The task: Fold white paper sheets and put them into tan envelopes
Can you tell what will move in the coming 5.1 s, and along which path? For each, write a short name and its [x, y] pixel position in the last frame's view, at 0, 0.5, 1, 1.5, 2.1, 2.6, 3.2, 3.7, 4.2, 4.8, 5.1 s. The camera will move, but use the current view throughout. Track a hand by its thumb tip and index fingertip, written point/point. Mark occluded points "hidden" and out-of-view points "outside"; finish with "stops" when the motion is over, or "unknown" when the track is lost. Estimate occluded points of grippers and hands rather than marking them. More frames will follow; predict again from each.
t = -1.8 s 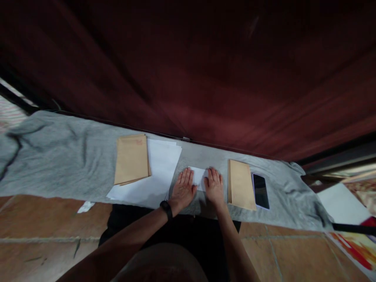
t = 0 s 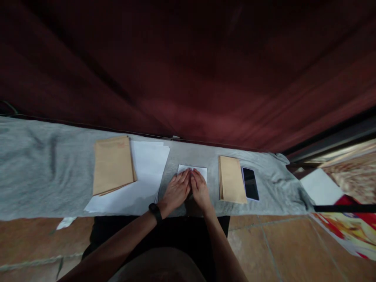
tan envelope: [113, 164] [113, 164] [113, 164] [113, 164] [110, 164] [103, 164] [155, 171] [158, 170] [166, 171] [178, 173] [177, 180]
left hand: [188, 185]/[191, 174] [187, 182]/[185, 169] [183, 187]/[181, 173] [173, 189]/[171, 174] [110, 179]/[87, 173] [97, 175]/[95, 173] [161, 184]/[156, 182] [166, 187]/[163, 182] [169, 187]/[167, 186] [173, 198]/[183, 177] [173, 200]/[186, 173]
right hand: [194, 180]/[190, 173] [192, 180]/[196, 170] [195, 182]/[202, 171] [195, 183]/[203, 172] [194, 184]/[203, 173] [194, 184]/[202, 173] [194, 185]/[195, 176] [182, 185]/[180, 180] [181, 185]/[179, 183] [192, 185]/[192, 178] [193, 190]/[192, 183]

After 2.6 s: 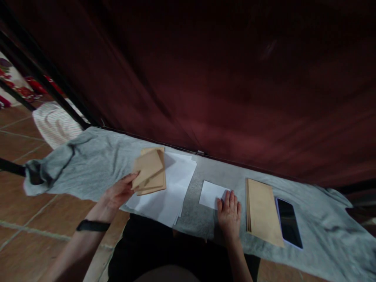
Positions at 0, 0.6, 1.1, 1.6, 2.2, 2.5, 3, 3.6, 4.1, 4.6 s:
folded white paper sheet: [215, 197] [218, 195] [222, 192] stops
tan envelope: [147, 168] [184, 182] [187, 181] [193, 183] [204, 187] [202, 194] [201, 196] [200, 199] [198, 198] [197, 200]
left hand: [143, 176]/[141, 174] [189, 196]/[184, 192] [193, 199]/[190, 194] [196, 200]/[194, 199] [197, 213]/[210, 192] [197, 215]/[212, 189] [197, 214]/[213, 188] [199, 221]/[212, 190] stops
right hand: [219, 203]/[228, 193] [218, 204]/[220, 194] [207, 201]/[205, 196] [206, 200]/[204, 199] [218, 204]/[217, 196] [218, 209]/[216, 202] [218, 209]/[216, 201] [220, 206]/[217, 204] [224, 211]/[226, 206] [226, 211]/[224, 211]

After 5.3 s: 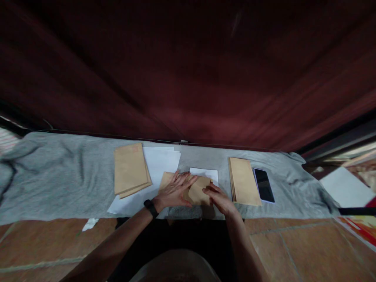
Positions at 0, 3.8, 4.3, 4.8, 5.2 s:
tan envelope: [186, 190] [190, 198] [191, 199] [189, 197] [175, 185]
left hand: [190, 209]/[197, 177] [184, 211]/[198, 187] [186, 214]/[201, 189] [187, 208]/[200, 187] [172, 194]/[181, 172]

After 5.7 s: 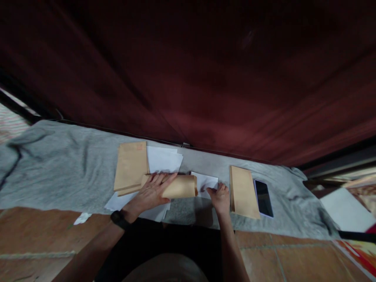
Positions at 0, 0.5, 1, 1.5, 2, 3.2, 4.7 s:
folded white paper sheet: [204, 186] [210, 186] [216, 189] [214, 193] [205, 191] hidden hidden
tan envelope: [170, 186] [170, 186] [170, 186] [171, 187] [174, 188] [179, 187] [181, 188]
left hand: [168, 198]/[176, 174] [170, 198]/[175, 174] [171, 198]/[175, 174] [170, 200]/[177, 175] [173, 200]/[180, 175] [177, 200]/[184, 176] [179, 200]/[188, 176]
right hand: [209, 189]/[218, 185] [219, 188]/[220, 191] [227, 193]/[224, 191] [225, 194]/[223, 195] [215, 192]/[212, 196] unknown

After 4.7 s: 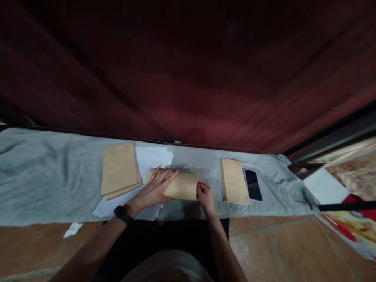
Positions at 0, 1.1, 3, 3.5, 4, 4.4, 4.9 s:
tan envelope: [173, 185] [174, 183] [194, 173] stops
left hand: [172, 197]/[178, 172] [172, 195]/[178, 172] [190, 189]/[196, 181] [201, 173]/[203, 166] [199, 165]/[201, 158] [200, 176]/[204, 168] [202, 187]/[207, 180]

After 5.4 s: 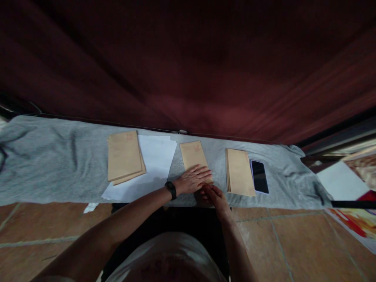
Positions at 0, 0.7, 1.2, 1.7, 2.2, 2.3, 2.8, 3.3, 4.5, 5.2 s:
left hand: [205, 185]/[212, 177] [206, 202]/[208, 189] [205, 209]/[203, 195] [204, 210]/[208, 194] [204, 209]/[210, 191] [204, 209]/[211, 191] [205, 208]/[208, 194] [200, 189]/[204, 185] [202, 168]/[207, 160] [205, 187]/[211, 177]
right hand: [207, 187]/[205, 188] [206, 184]/[203, 178] [202, 183]/[198, 176] [190, 176]/[186, 168] [186, 157]/[185, 149] [187, 158]/[185, 150] [197, 178]/[192, 169] [205, 195]/[200, 183] [206, 194]/[200, 185] [207, 194]/[203, 187]

